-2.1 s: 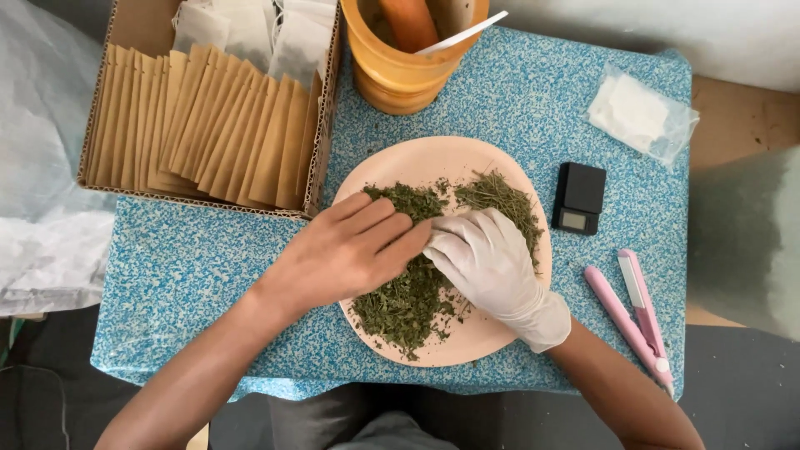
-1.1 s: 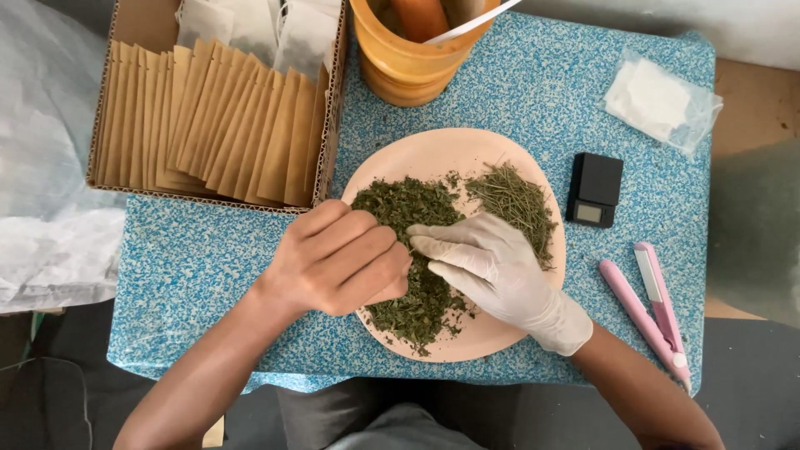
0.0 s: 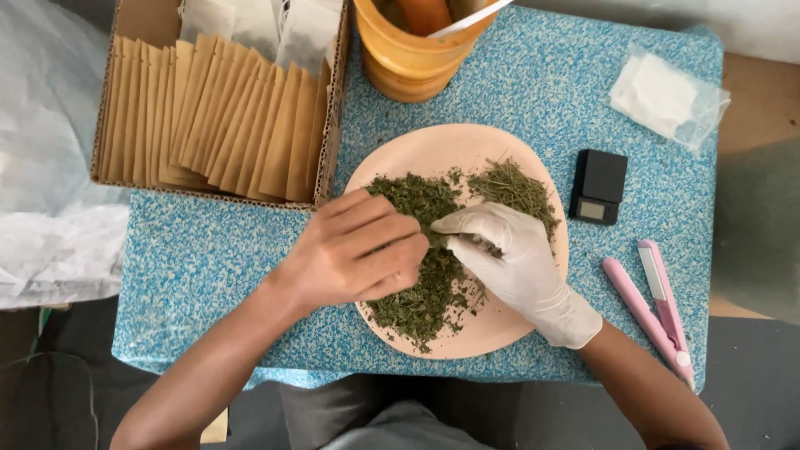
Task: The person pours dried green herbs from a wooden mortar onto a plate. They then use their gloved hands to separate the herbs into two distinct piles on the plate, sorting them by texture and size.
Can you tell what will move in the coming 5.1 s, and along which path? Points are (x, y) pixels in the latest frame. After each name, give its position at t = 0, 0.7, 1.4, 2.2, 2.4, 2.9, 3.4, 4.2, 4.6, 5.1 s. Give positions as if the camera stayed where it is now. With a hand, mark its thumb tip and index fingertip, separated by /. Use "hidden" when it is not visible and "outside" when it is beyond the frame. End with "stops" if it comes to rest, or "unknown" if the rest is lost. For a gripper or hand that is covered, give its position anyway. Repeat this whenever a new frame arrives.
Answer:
small bunch of dried herb stems: (440, 239) hidden hidden hidden hidden (442, 250) (448, 242) (448, 254) stops
left hand: (425, 245)/(420, 252) (429, 245)/(417, 249) (420, 242)/(407, 247) (422, 240)/(409, 246) (427, 243)/(413, 257) (431, 239)/(431, 252) (424, 223)/(436, 227) (441, 254)/(447, 254) (443, 257)/(447, 259) (434, 249)/(440, 250)
right hand: (449, 238)/(443, 236) (447, 236)/(435, 230) (422, 268)/(436, 265) (418, 268)/(432, 266) (423, 269)/(431, 266) (450, 254)/(457, 250) (453, 254)/(456, 245) (449, 261)/(454, 253) (449, 260)/(452, 251) (443, 267)/(447, 254)

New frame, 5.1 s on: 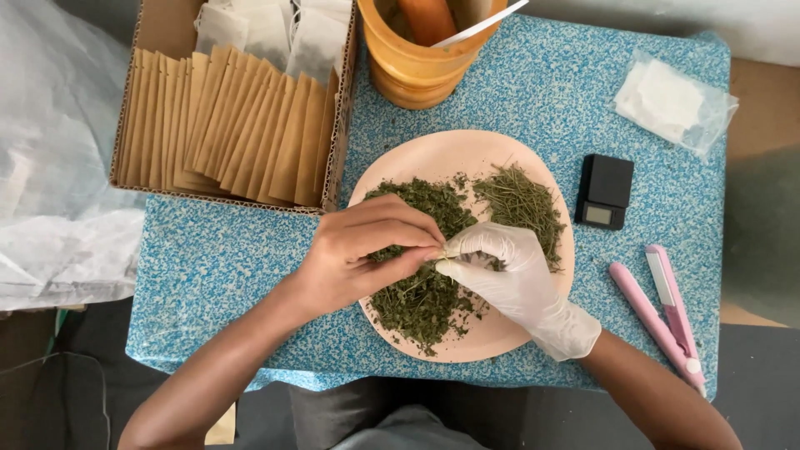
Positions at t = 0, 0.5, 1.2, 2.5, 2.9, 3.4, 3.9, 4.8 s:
small bunch of dried herb stems: (444, 255) (440, 254) (445, 255) (453, 257) (455, 258) (507, 205) (537, 228) (543, 222)
left hand: (432, 252)/(438, 252) (431, 247)/(436, 249) (433, 253)/(439, 256) (438, 258)/(444, 260) (442, 253)/(445, 255) (494, 209)/(503, 206) (531, 232)/(536, 227) (528, 218)/(547, 218)
right hand: (443, 270)/(447, 258) (442, 270)/(441, 259) (451, 260)/(452, 242) (446, 265)/(453, 250) (453, 283)/(448, 218) (515, 211)/(517, 201) (657, 165)/(656, 155) (657, 183)/(645, 170)

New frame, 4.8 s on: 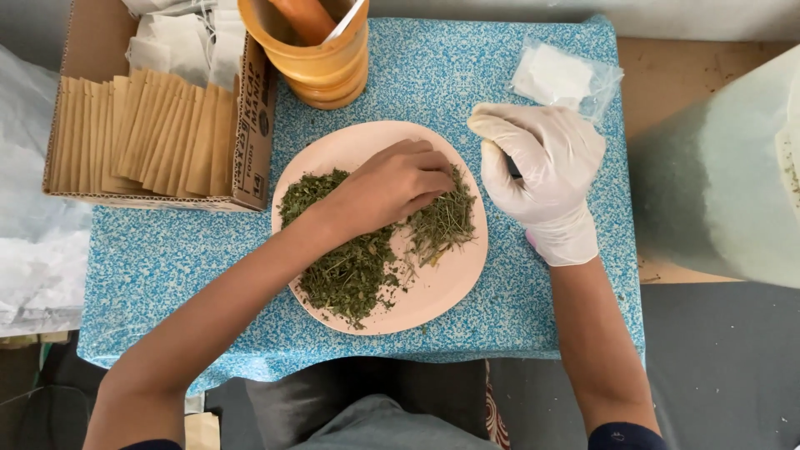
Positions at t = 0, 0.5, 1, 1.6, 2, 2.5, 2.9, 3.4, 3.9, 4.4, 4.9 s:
thin dried herb stem: hidden hidden hidden hidden hidden hidden hidden hidden hidden (334, 266) (303, 264)
left hand: (435, 191)/(450, 188) (403, 175)/(415, 172) (306, 194)/(314, 203) (325, 242)/(327, 237) (323, 283)/(320, 270) (329, 293)/(331, 288) (330, 297)/(331, 291) (323, 276)/(322, 266) (332, 273)/(331, 260) (324, 270)/(328, 268) (291, 265)/(297, 264)
right hand: (485, 130)/(475, 120) (444, 134)/(440, 135) (346, 258)/(350, 254) (358, 250)/(366, 237) (347, 264)/(358, 256) (356, 276)/(368, 266) (354, 272)/(373, 262) (345, 263)/(360, 252) (344, 266)/(350, 257) (342, 266)/(347, 262) (345, 258)/(344, 256)

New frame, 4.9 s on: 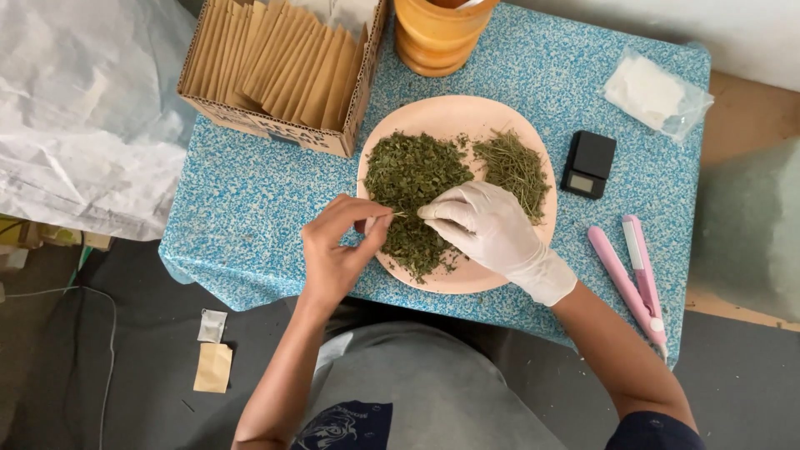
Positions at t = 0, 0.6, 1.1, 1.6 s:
thin dried herb stem: (399, 214) (410, 223) (421, 217) (486, 192)
left hand: (387, 212)/(394, 212) (412, 229)/(413, 224) (421, 225)/(420, 217) (404, 222)/(410, 214)
right hand: (430, 218)/(431, 216) (425, 242)/(420, 221) (427, 231)/(425, 222) (491, 197)/(489, 196)

